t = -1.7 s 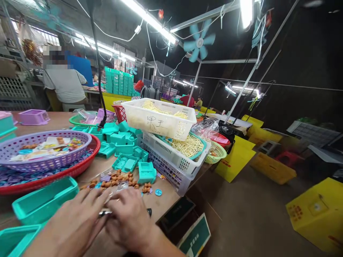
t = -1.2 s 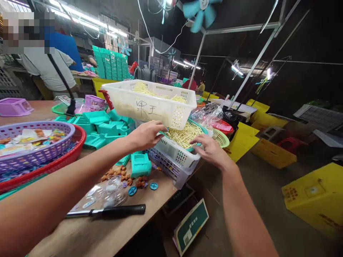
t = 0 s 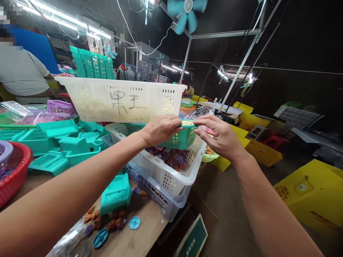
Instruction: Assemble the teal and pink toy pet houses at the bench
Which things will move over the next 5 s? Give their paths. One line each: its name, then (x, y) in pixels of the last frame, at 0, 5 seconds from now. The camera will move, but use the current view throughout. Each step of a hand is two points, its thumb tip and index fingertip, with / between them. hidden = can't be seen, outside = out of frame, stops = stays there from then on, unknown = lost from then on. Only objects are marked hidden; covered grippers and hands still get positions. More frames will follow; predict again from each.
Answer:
white rectangular basket with handwritten characters: (123, 101) (129, 89)
teal perforated basket of yellow sticks: (170, 136) (165, 131)
left hand: (184, 128)/(178, 130) (191, 122)/(185, 121)

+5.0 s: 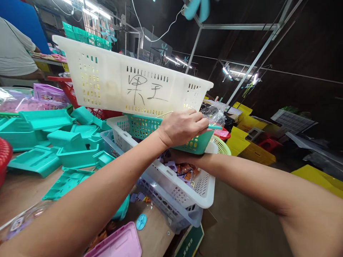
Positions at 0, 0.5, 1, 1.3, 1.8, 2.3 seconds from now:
white rectangular basket with handwritten characters: (137, 82) (137, 82) (139, 79) (141, 83) (159, 92) (155, 98)
teal perforated basket of yellow sticks: (174, 134) (173, 134) (173, 129) (176, 129) (193, 129) (185, 143)
handful of purple and brown toy parts: hidden hidden (174, 154) (183, 161) (165, 192) (58, 256)
left hand: (210, 129)/(201, 126) (210, 128)/(201, 125) (209, 119)/(202, 117) (210, 118)/(202, 116) (211, 122)/(202, 116) (197, 131)/(179, 136)

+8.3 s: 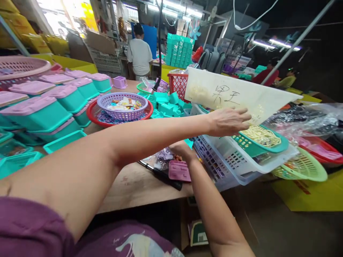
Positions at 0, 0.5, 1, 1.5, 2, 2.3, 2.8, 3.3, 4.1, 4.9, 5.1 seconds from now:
teal toy house body with clear window: (64, 143) (64, 143) (64, 143) (64, 143) (64, 143) (64, 143) (64, 143) (64, 143) (64, 143) (77, 159) (78, 160)
white rectangular basket with handwritten characters: (238, 96) (227, 95) stops
teal perforated basket of yellow sticks: (255, 138) (224, 129) stops
small purple plastic chute piece: hidden hidden hidden hidden hidden hidden hidden (166, 156) (135, 155) (114, 177) (113, 175)
left hand: (238, 131)/(239, 127) (139, 150)/(140, 148) (163, 137)/(163, 135) (162, 134)/(160, 130) (153, 136)/(154, 133) (153, 142)/(156, 140) (143, 149)/(147, 145) (151, 155)/(154, 151) (134, 157)/(138, 155) (82, 178)/(87, 163) (84, 177)/(85, 174)

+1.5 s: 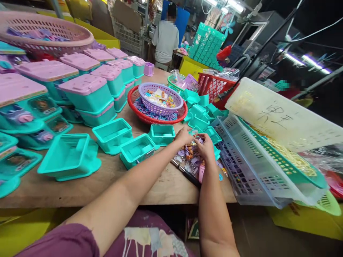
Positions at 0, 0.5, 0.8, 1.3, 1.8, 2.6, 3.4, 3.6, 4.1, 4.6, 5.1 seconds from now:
teal toy house body with clear window: (138, 151) (138, 151) (138, 151) (138, 151) (138, 151) (138, 151) (135, 152) (134, 153) (137, 153) (139, 158) (138, 159)
pink rectangular toy lid: (202, 171) (202, 171) (202, 171) (204, 175) (212, 178) stops
small purple plastic chute piece: hidden hidden hidden hidden (197, 161) (179, 157) (155, 173) (154, 171) (150, 165) (155, 163) (144, 176)
left hand: (194, 137)/(190, 132) (186, 138)/(187, 134) (187, 145)/(189, 142) (182, 151)/(184, 147) (187, 158)/(190, 154) (181, 160)/(178, 156) (129, 169)/(134, 156) (131, 168)/(131, 165) (134, 171)/(130, 169) (142, 172)/(140, 171) (137, 178)/(137, 178)
right hand: (195, 138)/(197, 135) (192, 166)/(191, 158) (192, 161)/(193, 157) (208, 159)/(205, 156) (199, 162)/(199, 162) (185, 164)/(180, 156) (152, 176)/(154, 165) (156, 171)/(158, 162) (149, 169)/(148, 162) (158, 171)/(162, 155) (148, 183)/(146, 170)

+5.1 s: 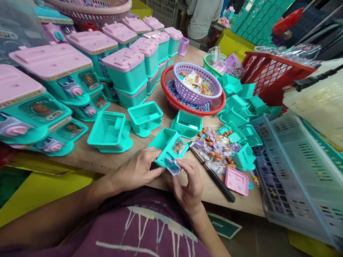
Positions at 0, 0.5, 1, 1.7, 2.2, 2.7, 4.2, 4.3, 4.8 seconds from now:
small purple plastic chute piece: (173, 167) (171, 173) (175, 171) (167, 174) (170, 171) (171, 168) (172, 162) stops
left hand: (166, 167)/(165, 167) (165, 170)/(160, 173) (165, 170)/(162, 170) (160, 172)/(160, 171) (161, 171)/(163, 169) (168, 158)/(154, 166) (162, 155)/(153, 163) (162, 154)/(153, 163) (162, 156)/(157, 163)
right hand: (175, 174)/(178, 162) (175, 179)/(174, 171) (176, 178)/(178, 167) (174, 178)/(169, 168) (173, 175)/(171, 164) (173, 174)/(175, 166) (170, 167)/(176, 158) (171, 166)/(176, 158) (167, 165)/(173, 159)

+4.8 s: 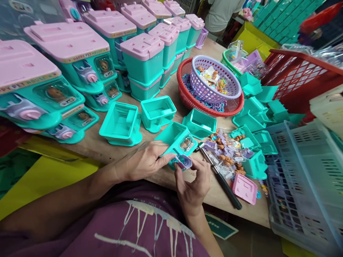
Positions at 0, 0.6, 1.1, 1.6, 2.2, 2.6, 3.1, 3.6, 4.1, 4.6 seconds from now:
teal toy house body with clear window: (177, 143) (177, 143) (179, 146) (182, 149) (185, 152) (185, 153) (185, 152) (184, 155) (182, 153) (181, 152)
small purple plastic chute piece: (183, 161) (176, 163) (183, 168) (187, 170) (187, 176) (185, 176) (183, 175) (180, 173) (175, 172) (173, 170)
left hand: (175, 156)/(168, 162) (175, 156)/(169, 164) (182, 163)/(169, 170) (184, 166)/(176, 170) (186, 171)/(179, 170) (185, 172)/(179, 170) (183, 171)/(178, 169) (180, 185)/(183, 168) (176, 177)/(169, 168) (170, 178)/(167, 165)
right hand: (179, 166)/(186, 160) (179, 169)/(180, 158) (183, 174)/(188, 164) (184, 178)/(192, 169) (183, 181)/(190, 172) (181, 182)/(185, 181) (178, 180)/(188, 173) (181, 180)/(192, 172) (178, 175)/(179, 167) (176, 178)/(178, 164)

